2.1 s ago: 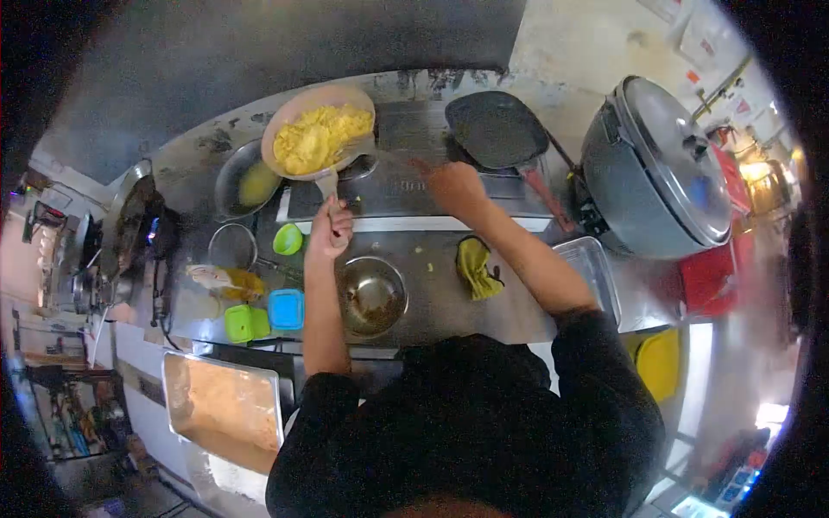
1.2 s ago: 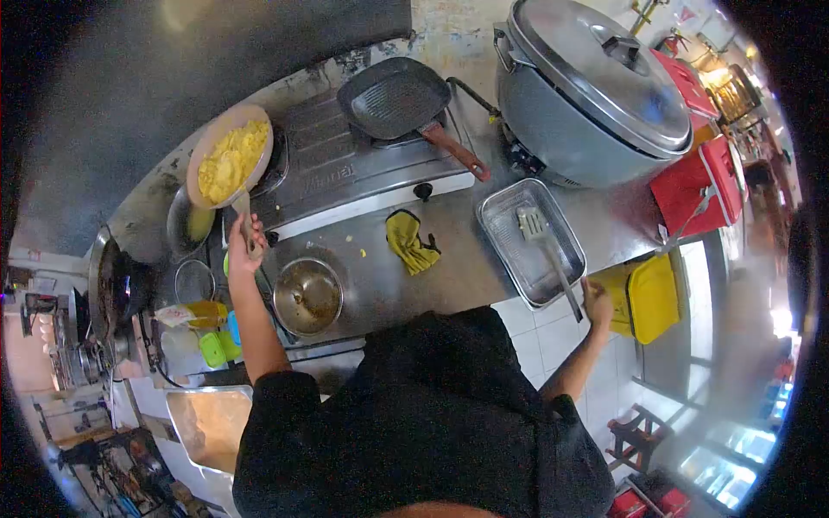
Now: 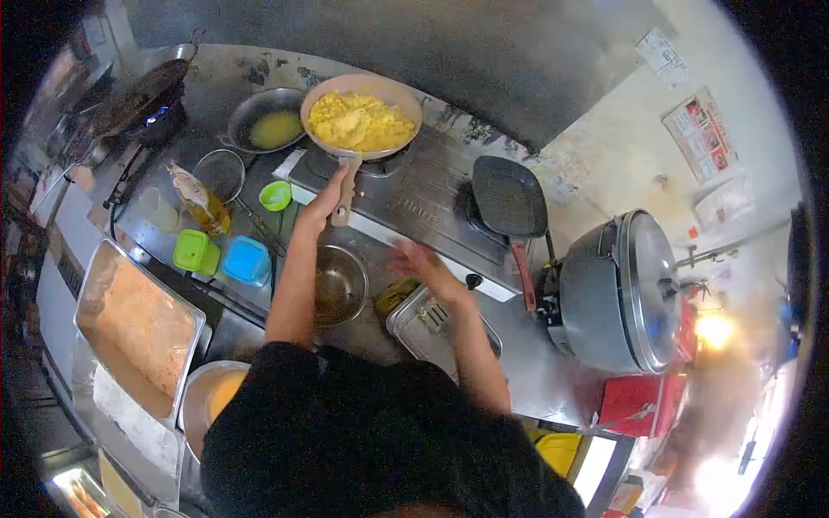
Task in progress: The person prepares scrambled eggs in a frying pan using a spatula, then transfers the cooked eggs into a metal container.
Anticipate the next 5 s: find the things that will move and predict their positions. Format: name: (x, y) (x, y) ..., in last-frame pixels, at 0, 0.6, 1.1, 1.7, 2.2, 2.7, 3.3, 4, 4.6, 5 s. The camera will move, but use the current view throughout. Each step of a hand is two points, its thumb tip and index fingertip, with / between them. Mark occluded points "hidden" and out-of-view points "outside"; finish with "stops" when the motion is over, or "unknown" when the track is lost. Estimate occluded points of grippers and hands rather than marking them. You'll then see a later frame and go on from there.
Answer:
beige frying pan: (361, 118) (362, 135) (481, 318) (498, 331) (487, 326) (497, 333) (514, 331) (536, 321) (526, 301) (500, 301)
scrambled eggs: (360, 122) (367, 140) (454, 279) (470, 310) (454, 327) (454, 334) (461, 336) stops
left hand: (346, 164)/(356, 182) (406, 225)/(402, 225) (537, 406)/(530, 394) (550, 390)/(551, 390) (545, 389)/(543, 390) (547, 400)/(553, 403) (556, 406)/(560, 408) (553, 415)/(550, 409) (503, 404)/(498, 397) (482, 398)/(472, 390)
right hand: (410, 246)/(395, 244) (384, 234)/(381, 239) (514, 413)/(509, 394) (542, 402)/(540, 389) (536, 403)/(536, 395) (538, 413)/(542, 396) (544, 415)/(552, 397) (538, 419)/(542, 409) (467, 444)/(481, 409) (494, 453)/(493, 420)

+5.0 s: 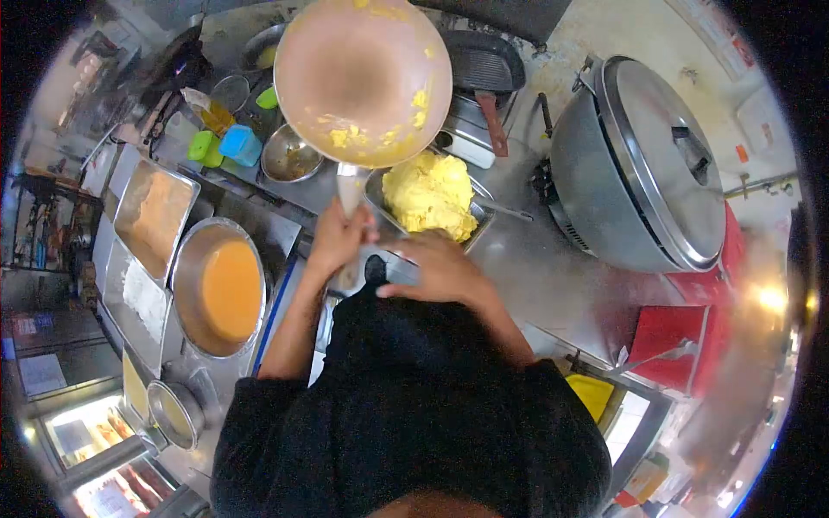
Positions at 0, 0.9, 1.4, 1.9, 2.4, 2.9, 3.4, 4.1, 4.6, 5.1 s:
beige frying pan: (363, 83) (333, 89) (333, 76) (349, 84) (362, 99) (393, 123) (393, 106) (389, 95) stops
grey slotted spatula: (496, 207) (444, 223) (455, 213) (456, 200) (468, 203) (473, 141) (447, 137) (476, 109) (462, 126) (457, 152)
left hand: (371, 206)/(366, 200) (328, 209)/(323, 207) (324, 189)/(318, 190) (326, 196)/(320, 197) (328, 202)/(325, 198) (324, 208)/(320, 208) (331, 191)/(333, 183) (326, 182)/(326, 175) (335, 183)/(335, 180) (337, 187)/(337, 181)
right hand: (392, 295)/(394, 246) (447, 259)/(452, 264) (477, 256)/(483, 245) (479, 246)/(479, 232) (506, 251)/(511, 230) (561, 179)/(538, 151) (522, 148)/(503, 134) (539, 128)/(531, 114) (528, 145)/(520, 128) (543, 176)/(527, 154)

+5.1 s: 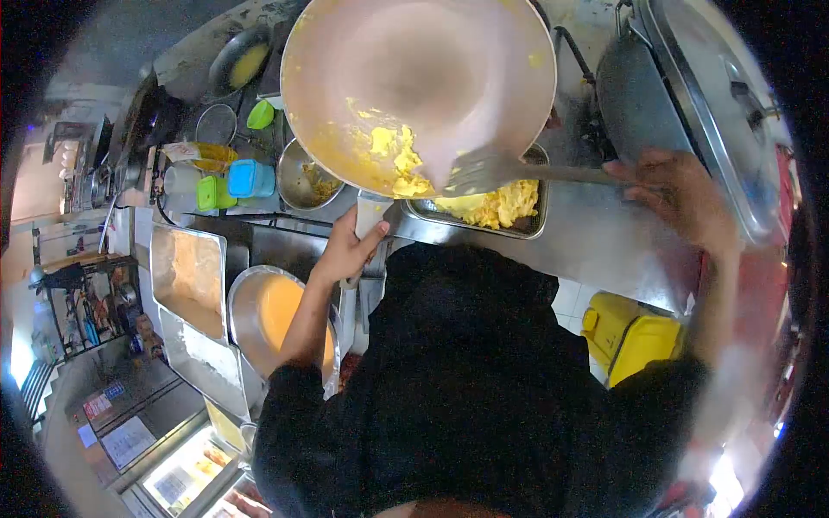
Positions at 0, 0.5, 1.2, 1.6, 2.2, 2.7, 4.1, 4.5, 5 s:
beige frying pan: (417, 88) (442, 103) (433, 99) (430, 100) (438, 97) (437, 95) (420, 84) (443, 110) (428, 106)
grey slotted spatula: (534, 171) (516, 195) (479, 164) (477, 208) (422, 157) (459, 153) (528, 189) (545, 127) (558, 112)
left hand: (387, 224)/(382, 212) (393, 238)/(390, 220) (403, 249)/(397, 240) (402, 245)/(397, 229) (405, 248)/(399, 231) (395, 236)/(388, 220) (381, 224)/(376, 215) (411, 250)/(407, 248) (398, 264)/(395, 257)
right hand: (638, 192)/(617, 163) (592, 217)/(574, 192) (570, 209)/(555, 179) (563, 257)/(550, 232) (505, 242)/(495, 217) (529, 229)/(521, 188) (575, 260)/(573, 232) (588, 197)/(579, 158) (614, 193)/(604, 151)

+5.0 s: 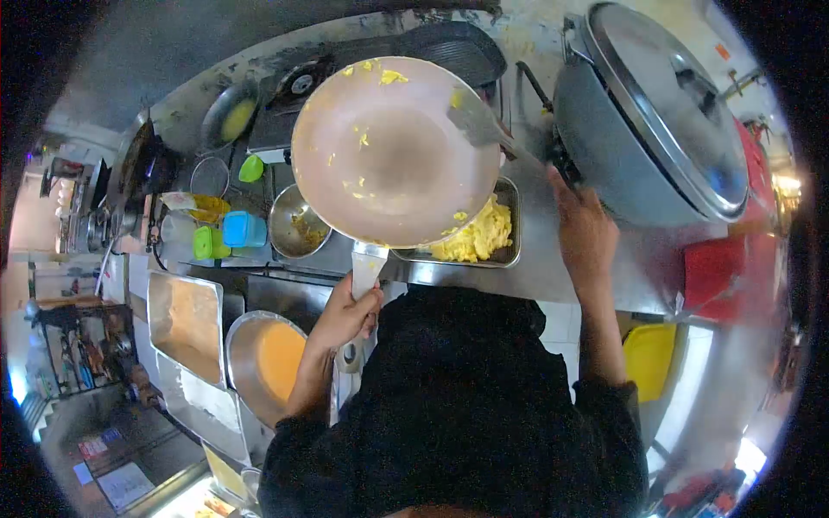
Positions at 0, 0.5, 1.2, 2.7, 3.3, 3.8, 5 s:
beige frying pan: (395, 153) (403, 153) (406, 165) (387, 165) (393, 168) (380, 157) (405, 163)
grey slotted spatula: (508, 142) (495, 113) (495, 101) (387, 130) (409, 102) (414, 111) (431, 171)
left hand: (379, 295)/(376, 289) (376, 303)/(373, 296) (364, 312)/(360, 299) (344, 315)/(339, 300) (354, 305)/(347, 288) (348, 291)/(342, 270) (363, 293)/(359, 276)
right hand: (570, 206)/(554, 169) (561, 161)/(545, 130) (582, 140)/(558, 108) (494, 107)/(467, 88) (501, 87)/(498, 83) (502, 77)/(483, 70) (505, 156)/(476, 136)

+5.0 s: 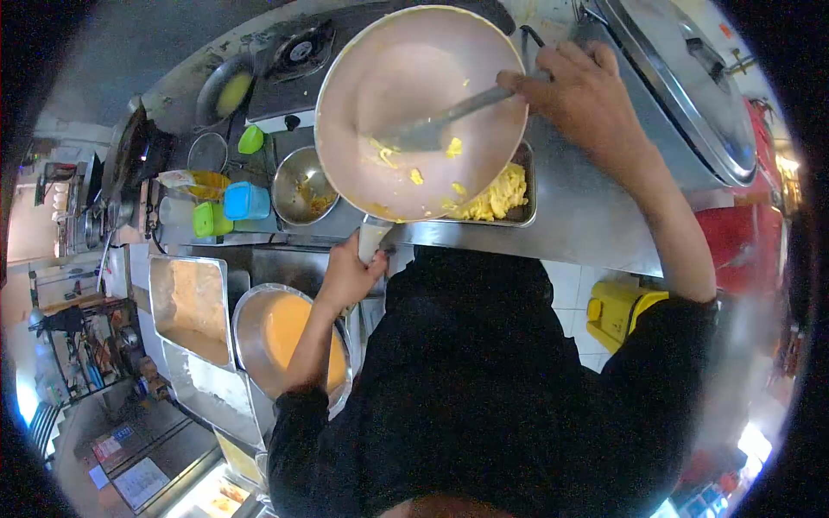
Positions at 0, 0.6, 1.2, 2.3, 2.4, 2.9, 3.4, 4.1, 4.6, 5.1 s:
beige frying pan: (421, 114) (426, 120) (387, 101) (404, 97) (408, 93) (393, 89) (370, 93) (327, 108) (346, 97) (398, 154)
grey slotted spatula: (460, 110) (461, 95) (482, 104) (496, 149) (485, 134) (505, 161) (523, 206) (472, 207) (526, 188) (417, 221)
left hand: (381, 252)/(375, 234) (366, 244)/(358, 238) (365, 237)/(359, 228) (372, 225)/(364, 221) (381, 221)/(373, 217) (384, 212)/(376, 209) (374, 218)/(366, 213) (343, 234)/(336, 232) (348, 236)/(341, 233) (384, 290)/(377, 283)
right hand: (536, 96)/(506, 74) (540, 74)/(521, 49) (565, 111)/(553, 86) (562, 214)/(561, 200) (553, 198)/(551, 181) (561, 216)/(565, 206) (577, 246)/(579, 231) (535, 235)/(527, 218) (563, 246)/(553, 252) (444, 278)/(424, 286)

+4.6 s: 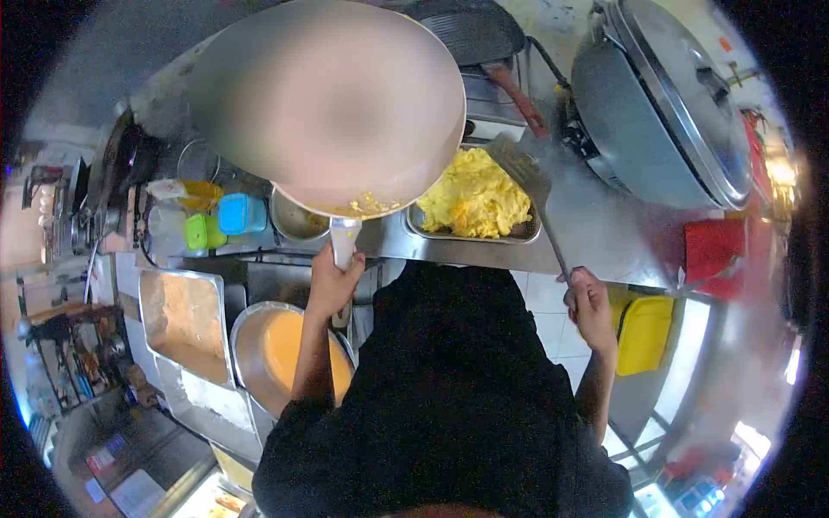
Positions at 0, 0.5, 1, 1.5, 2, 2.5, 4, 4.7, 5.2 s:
beige frying pan: (360, 111) (416, 176) (516, 284) (640, 359) (630, 303) hidden hidden hidden hidden
grey slotted spatula: (541, 214) (444, 253) (505, 339) (627, 380) (633, 314) hidden hidden hidden hidden
rectangular metal container: (474, 194) (474, 194) (474, 194) (474, 194) (474, 194) (474, 194) (462, 181) (484, 207) (448, 189)
scrambled eggs: (474, 194) (474, 194) (474, 194) (474, 194) (474, 194) (474, 194) (475, 195) (496, 208) (476, 183)
left hand: (362, 259)/(353, 256) (401, 315)/(394, 308) (470, 402)/(472, 395) (596, 400)/(595, 393) (593, 334)/(591, 328) (636, 293)/(631, 290) (386, 196)/(384, 197) (427, 198)/(427, 208) (432, 182)/(418, 180)
right hand: (576, 271)/(565, 276) (472, 310)/(446, 314) (619, 380)/(598, 378) (610, 407)/(606, 407) (621, 341)/(617, 342) (613, 342)/(609, 342) (552, 206)/(538, 210) (553, 204)/(547, 203) (560, 235)/(564, 224)

